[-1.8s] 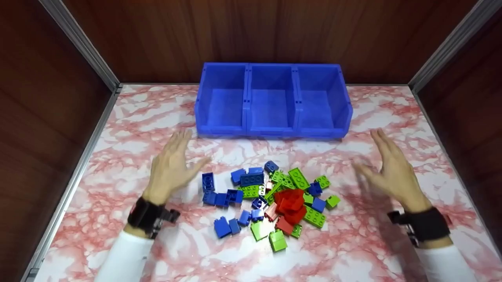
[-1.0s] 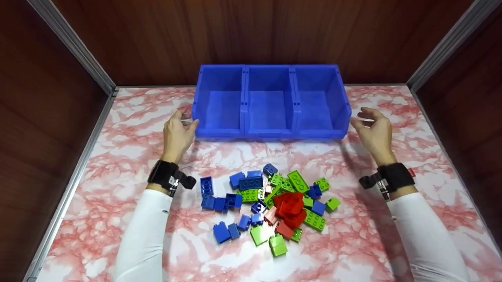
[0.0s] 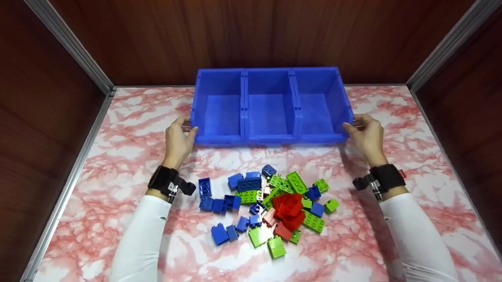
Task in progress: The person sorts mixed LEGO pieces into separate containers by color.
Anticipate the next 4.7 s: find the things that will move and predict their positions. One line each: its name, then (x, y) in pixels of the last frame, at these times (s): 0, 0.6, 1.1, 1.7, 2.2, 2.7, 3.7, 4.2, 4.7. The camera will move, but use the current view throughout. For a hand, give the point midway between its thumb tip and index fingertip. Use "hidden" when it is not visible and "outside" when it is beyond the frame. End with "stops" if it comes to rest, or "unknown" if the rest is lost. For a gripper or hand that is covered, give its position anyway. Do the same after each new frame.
blue three-compartment bin: (271, 107) (271, 115) (272, 121) stops
long green LEGO plate: (296, 183) (296, 183) (296, 183) (296, 183) (296, 183) (296, 183) (296, 176) (296, 174) (306, 167)
left hand: (199, 120) (199, 131) (197, 138) (196, 140) (199, 142) (196, 131) stops
right hand: (349, 119) (353, 128) (355, 137) (356, 138) (360, 137) (329, 161) (300, 184) (305, 179) (313, 170)

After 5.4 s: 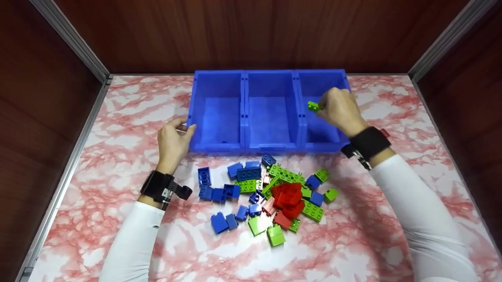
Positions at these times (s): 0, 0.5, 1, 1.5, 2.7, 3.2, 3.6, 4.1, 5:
long green LEGO plate: (315, 107) (312, 109) (309, 123) stops
square green LEGO brick: (322, 175) (322, 175) (322, 175) (322, 175) (323, 175) (327, 157) (323, 121) (316, 125) (319, 130)
right hand: (323, 108) (321, 109) (320, 106) (324, 116) (326, 179) (324, 160) (322, 123) (323, 128) (348, 111)

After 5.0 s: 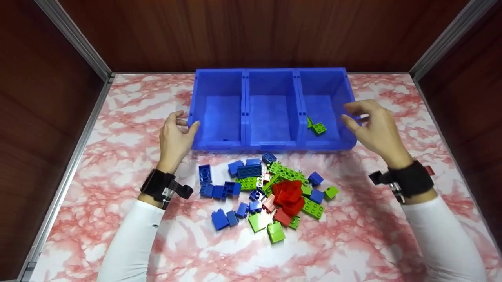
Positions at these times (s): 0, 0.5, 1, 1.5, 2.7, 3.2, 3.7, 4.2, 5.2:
dark blue LEGO plate: (249, 171) (249, 171) (252, 170) (255, 171) (229, 129) (227, 130) stops
blue LEGO brick: (235, 167) (235, 167) (235, 167) (235, 167) (235, 167) (235, 167) (240, 165) (240, 166) (224, 118)
left hand: (194, 114) (233, 135) (255, 168) (257, 168) (227, 126) (242, 135) (250, 164) (246, 165) (229, 118)
right hand: (348, 109) (363, 114) (360, 120) stops

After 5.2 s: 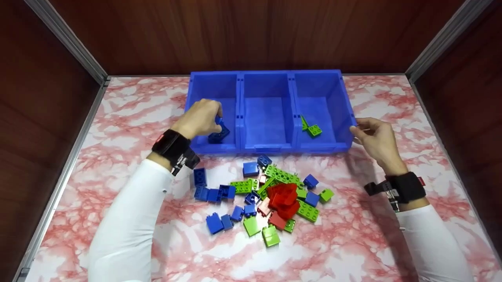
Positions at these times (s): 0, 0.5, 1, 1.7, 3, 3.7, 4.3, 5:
blue LEGO brick: (250, 168) (250, 168) (250, 168) (250, 168) (234, 142) (232, 112) (230, 117) (230, 117)
left hand: (224, 122) (226, 117) (222, 116) (251, 156) (237, 144) (234, 115) (233, 123) (268, 159)

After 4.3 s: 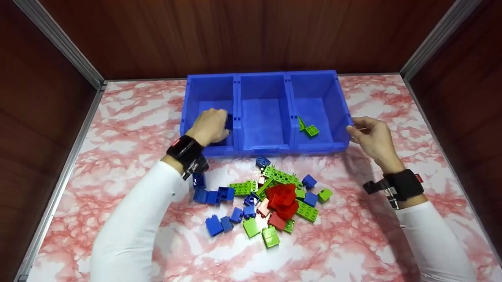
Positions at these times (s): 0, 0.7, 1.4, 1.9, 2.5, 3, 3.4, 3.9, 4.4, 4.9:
small dark blue LEGO brick: (263, 162) (263, 162) (257, 167) (258, 168) (246, 163) (219, 128) (219, 131) stops
long blue LEGO brick: (198, 180) (198, 180) (198, 180) (198, 180) (198, 180) (198, 180) (198, 180) (198, 180) (201, 177) (210, 173)
left hand: (231, 125) (266, 160) (261, 170) (262, 171) (252, 165) (225, 127) (222, 131) (225, 149) (209, 172) (213, 173)

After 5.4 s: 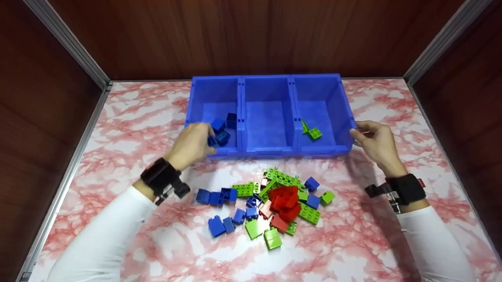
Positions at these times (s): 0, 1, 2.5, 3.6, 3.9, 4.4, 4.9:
blue LEGO brick: (229, 195) (229, 195) (234, 202) (225, 125) (226, 126) (226, 128) (226, 131)
left hand: (219, 144) (219, 132) (239, 200) (229, 124) (232, 123) (238, 130) (223, 171)

